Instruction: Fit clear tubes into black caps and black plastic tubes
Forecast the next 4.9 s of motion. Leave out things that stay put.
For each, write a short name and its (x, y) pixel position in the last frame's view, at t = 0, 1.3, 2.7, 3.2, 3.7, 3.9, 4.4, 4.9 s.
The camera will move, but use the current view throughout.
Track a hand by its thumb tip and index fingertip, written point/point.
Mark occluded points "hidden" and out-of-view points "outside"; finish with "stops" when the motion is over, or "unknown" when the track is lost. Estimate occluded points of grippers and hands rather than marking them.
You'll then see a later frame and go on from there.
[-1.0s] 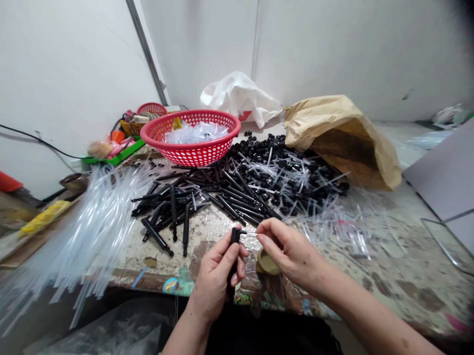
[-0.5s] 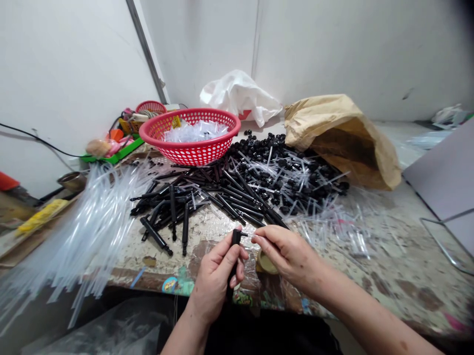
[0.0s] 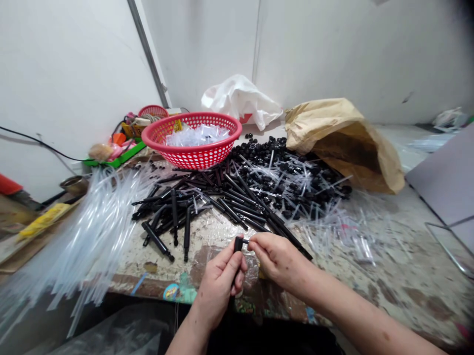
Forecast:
black plastic tube: hidden (229, 242) (231, 261) (229, 263) (227, 263) (228, 264) (229, 262) (190, 223)
short clear tube: hidden hidden (275, 256) (249, 231) (244, 231) (243, 234) (242, 234) hidden
left hand: (243, 252)/(247, 238) (233, 219)/(223, 206) (238, 240)/(239, 231) (237, 243)/(232, 226) (235, 243)/(230, 226) (236, 244)/(232, 227) (239, 245)/(238, 229) (192, 203)/(182, 190)
right hand: (251, 245)/(253, 260) (284, 231)/(279, 230) (280, 254)/(280, 262) (257, 232)/(253, 235) (252, 232)/(248, 236) (247, 236)/(247, 244) (246, 236)/(247, 246) (254, 210)/(255, 214)

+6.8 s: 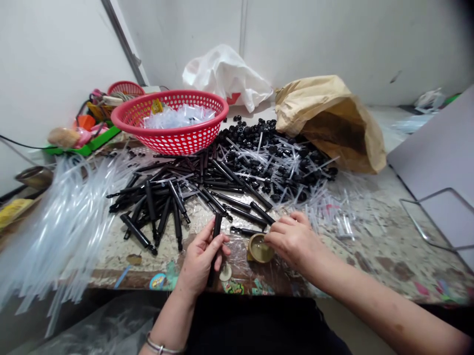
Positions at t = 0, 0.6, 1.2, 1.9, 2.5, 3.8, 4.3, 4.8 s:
black plastic tube: (214, 250) (210, 252) (208, 251) (208, 251) (173, 205) hidden hidden hidden
black plastic tube: (249, 233) (249, 233) (249, 233) hidden hidden (198, 232) (210, 243) (209, 245)
short clear tube: (262, 243) (229, 219) (223, 221) (221, 220) hidden hidden hidden hidden
left hand: (223, 235)/(217, 216) (217, 236)/(218, 222) (213, 236)/(220, 229) (216, 235)/(221, 235) (176, 188)/(169, 177) (211, 220)/(207, 206) (215, 229)/(210, 214) (214, 233)/(210, 218)
right hand: (267, 239)/(271, 247) (236, 221)/(235, 225) (230, 221)/(228, 226) (223, 221)/(227, 232) (239, 222)/(239, 224) (296, 213)/(292, 217) (297, 206)/(297, 208) (272, 224)/(266, 226)

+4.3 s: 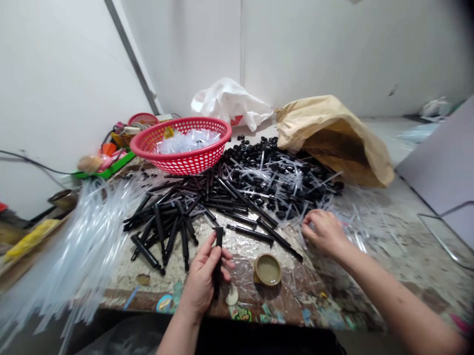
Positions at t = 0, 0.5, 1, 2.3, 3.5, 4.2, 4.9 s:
black plastic tube: (250, 234) (250, 234) (250, 234) (250, 234) hidden (217, 249) (223, 259)
short clear tube: hidden (272, 241) (268, 257) (229, 240) hidden hidden hidden
left hand: (222, 248)/(217, 232) (221, 252)/(217, 236) (223, 254)/(222, 238) (221, 253)/(226, 243) (181, 200)/(168, 185) (229, 235)/(232, 231) (231, 244)/(233, 236)
right hand: (305, 223)/(305, 225) (278, 243)/(272, 245) (274, 251)/(273, 256) (232, 241)/(235, 252) (258, 222)/(256, 220) (308, 213)/(306, 217) (298, 231)/(289, 230)

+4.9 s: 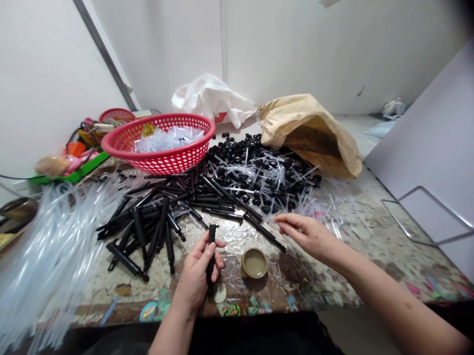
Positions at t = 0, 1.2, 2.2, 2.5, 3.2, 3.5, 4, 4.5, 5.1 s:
black plastic tube: (210, 259) (213, 264) (213, 265) (216, 263) (167, 225) (149, 198) hidden hidden hidden
black plastic tube: hidden hidden hidden hidden hidden hidden hidden (217, 242) (208, 265)
short clear tube: (271, 221) (223, 229) (222, 232) (224, 234) hidden hidden hidden hidden hidden
left hand: (216, 244)/(219, 236) (214, 248)/(214, 230) (215, 248)/(219, 235) (218, 249)/(222, 234) (171, 223)/(158, 208) (150, 199)/(137, 182) (173, 227)/(173, 214) (212, 222)/(209, 211) (212, 242)/(210, 230)
right hand: (281, 225)/(273, 225) (232, 228)/(229, 230) (226, 232)/(231, 243) (227, 233)/(233, 244) (247, 201)/(246, 205) (234, 207)/(233, 208) (225, 201)/(226, 206) (254, 245)/(253, 262) (290, 209)/(288, 210)

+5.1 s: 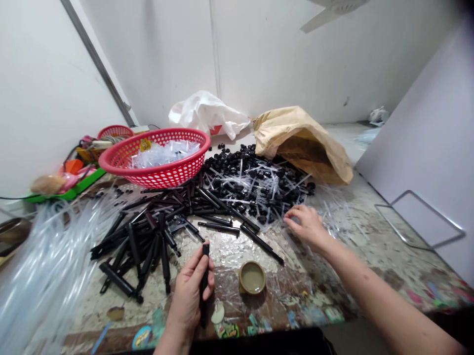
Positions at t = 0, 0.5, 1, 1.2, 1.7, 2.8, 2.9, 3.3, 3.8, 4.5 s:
black plastic tube: (204, 282) (206, 285) (205, 287) (201, 287) (202, 288) (143, 228) (139, 224) hidden hidden hidden
black plastic tube: (219, 228) (219, 228) (219, 228) (219, 228) (219, 228) (219, 228) (219, 228) (231, 240) (207, 268) (208, 272)
short clear tube: hidden (253, 271) (232, 250) (221, 247) (217, 250) hidden hidden hidden hidden hidden
left hand: (208, 257)/(207, 244) (212, 263)/(209, 246) (210, 263)/(210, 249) (205, 263)/(210, 252) (207, 264)/(214, 254) unknown
right hand: (287, 218)/(285, 220) (258, 266)/(260, 274) (237, 252)/(237, 257) (226, 247)/(227, 252) (221, 251)/(225, 260) (227, 233)/(228, 232) (227, 230)/(229, 231) (231, 244)/(227, 244) (274, 223)/(272, 227) (269, 212)/(269, 216)

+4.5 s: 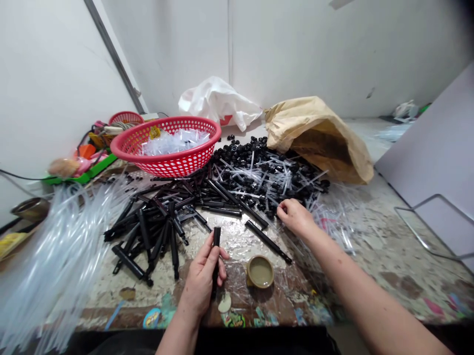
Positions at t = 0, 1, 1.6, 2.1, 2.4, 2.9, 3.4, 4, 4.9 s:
black plastic tube: (216, 262) (214, 267) (215, 272) (218, 276) (218, 279) (220, 280) (216, 277) hidden hidden
black plastic tube: (268, 242) (268, 242) (268, 242) (268, 242) (268, 242) (268, 242) (268, 242) (274, 235) (207, 268)
short clear tube: (278, 205) (259, 259) (234, 237) (234, 244) (235, 246) (233, 251) (228, 251) hidden hidden
left hand: (219, 247)/(216, 231) (215, 247)/(216, 235) (214, 253)/(222, 241) (220, 260)/(225, 242) (221, 261)/(225, 243) (222, 266)/(226, 245) (219, 266)/(225, 247) (154, 196)/(129, 184) (212, 243)/(217, 237)
right hand: (280, 207)/(279, 211) (266, 256)/(265, 261) (242, 238)/(239, 242) (240, 247)/(238, 254) (241, 249)/(241, 260) (238, 252)/(239, 264) (229, 252)/(229, 261) (266, 228)/(267, 229) (271, 224)/(272, 227)

